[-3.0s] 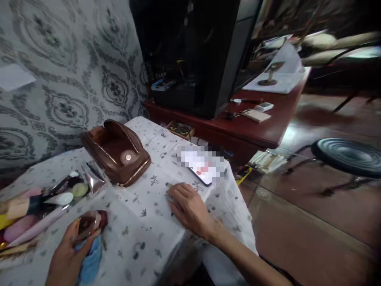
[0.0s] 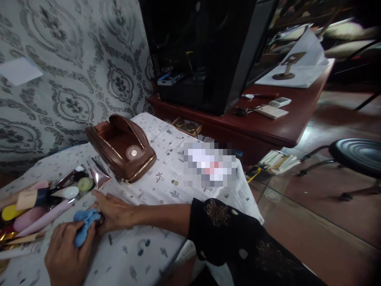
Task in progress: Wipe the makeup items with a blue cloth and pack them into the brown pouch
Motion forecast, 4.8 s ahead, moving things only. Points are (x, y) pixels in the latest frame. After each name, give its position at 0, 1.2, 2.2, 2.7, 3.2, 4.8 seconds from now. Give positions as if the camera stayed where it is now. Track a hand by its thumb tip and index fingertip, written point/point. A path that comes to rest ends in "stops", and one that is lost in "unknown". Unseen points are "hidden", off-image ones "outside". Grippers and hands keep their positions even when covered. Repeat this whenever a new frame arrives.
blue cloth: (85, 223) (86, 220) (81, 225) hidden hidden (76, 224)
left hand: (93, 224)/(86, 229) (99, 217)/(87, 205) (88, 233)/(91, 223) unknown
right hand: (94, 232)/(84, 197) (95, 235)/(95, 214) (95, 235)/(96, 214) (85, 238)/(94, 215) (91, 240)/(89, 217) (92, 230)/(92, 211)

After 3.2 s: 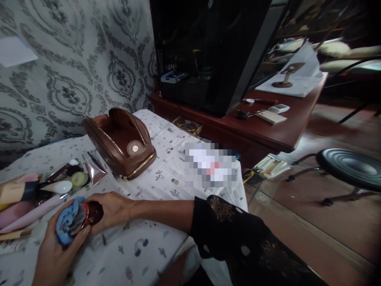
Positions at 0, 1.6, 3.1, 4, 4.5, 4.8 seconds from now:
right hand: (85, 238)/(83, 213) (86, 228)/(87, 207) (86, 233)/(87, 207) (83, 235)/(90, 215) (82, 235)/(90, 216) (83, 237)/(86, 208)

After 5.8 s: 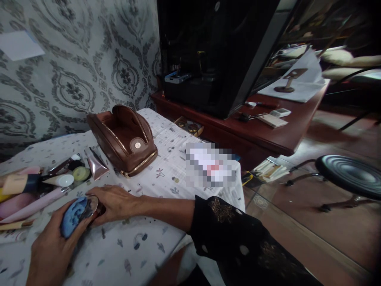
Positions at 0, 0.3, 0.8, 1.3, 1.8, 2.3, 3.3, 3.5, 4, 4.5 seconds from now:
blue cloth: (75, 217) (75, 218) (76, 217) (68, 214) (76, 207) (92, 212) (81, 236) (75, 232) (61, 216) (69, 225)
red jar with rose-gold lid: (94, 207) (96, 207) (98, 209) (95, 206) (97, 206) (104, 208) (94, 206) (94, 207) (93, 209) (100, 205)
right hand: (89, 228)/(84, 201) (88, 229)/(84, 198) (92, 224)/(80, 198) (94, 224)/(85, 193) (96, 224)/(87, 184) (98, 227)/(89, 173) (95, 224)/(87, 205) (92, 224)/(85, 204) (95, 224)/(81, 202) (88, 227)/(78, 202)

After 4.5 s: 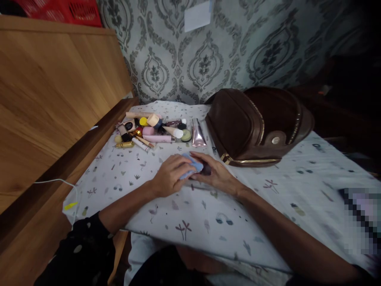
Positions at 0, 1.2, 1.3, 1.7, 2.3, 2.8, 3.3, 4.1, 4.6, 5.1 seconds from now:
blue cloth: (192, 165) (183, 163) (182, 162) (182, 162) (184, 162) (184, 164) (184, 165) (186, 164) (190, 163) (193, 160)
red jar with rose-gold lid: (204, 168) (195, 163) (196, 162) (195, 162) (197, 160) (197, 159) (199, 159) (200, 162) (202, 161) (204, 162)
left hand: (190, 173)/(196, 172) (177, 163)/(187, 164) (177, 163)/(187, 163) (177, 163)/(187, 163) (179, 165)/(188, 165) (180, 166)/(190, 166) (179, 165)/(189, 165) (182, 166)/(192, 165) (183, 169)/(195, 166) (194, 179)/(201, 176)
right hand: (191, 176)/(189, 154) (196, 161)/(193, 151) (196, 162)/(195, 152) (195, 164)/(193, 152) (195, 162)/(198, 154) (196, 162)/(194, 149) (195, 164)/(194, 148) (197, 164)/(196, 152) (198, 156)/(200, 153) (201, 150)/(200, 157)

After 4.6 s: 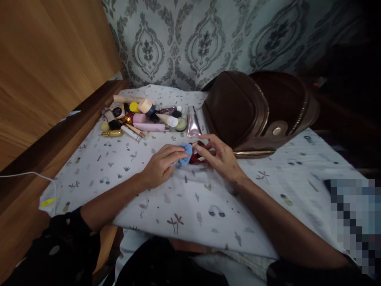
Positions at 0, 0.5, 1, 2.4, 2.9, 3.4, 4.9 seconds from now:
blue cloth: (185, 154) (188, 151) (189, 152) (224, 122) (210, 131) (199, 138) (185, 147)
red jar with rose-gold lid: (197, 153) (200, 153) (203, 154) (250, 81) hidden hidden hidden
left hand: (177, 161)/(190, 158) (188, 172)/(196, 169) (180, 164)/(194, 158) (228, 106)/(248, 94) (231, 107)/(251, 93) (188, 142)/(201, 140) (172, 158)/(177, 157)
right hand: (194, 147)/(196, 143) (197, 140)/(195, 148) (203, 137)/(196, 152) (245, 86)/(246, 87) (224, 100)/(226, 99) unknown

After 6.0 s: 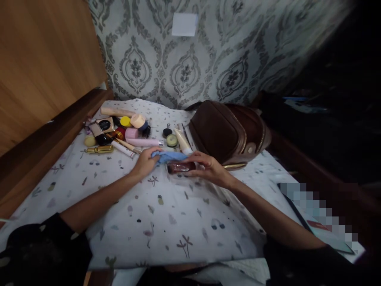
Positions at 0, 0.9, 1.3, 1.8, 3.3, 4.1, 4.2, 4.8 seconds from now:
blue cloth: (168, 156) (189, 172) (185, 172) (185, 171) (176, 166) (184, 171) (182, 177) (183, 169)
clear bottle of dark red liquid with white cap: (180, 168) (190, 180) (187, 177) (186, 180) (192, 173) (192, 180) (193, 180) (193, 173)
left hand: (159, 157)/(164, 154) (182, 177)/(189, 176) (182, 174)/(192, 169) (182, 175)/(187, 173) (175, 167)/(182, 164) (180, 172)/(191, 169) (179, 175)/(191, 174) (175, 173)/(186, 173)
right hand: (185, 172)/(182, 164) (189, 184)/(184, 171) (193, 184)/(187, 171) (196, 178)/(191, 169) (204, 167)/(201, 155) (205, 172)/(199, 164) (205, 172)/(199, 163) (202, 168)/(203, 163)

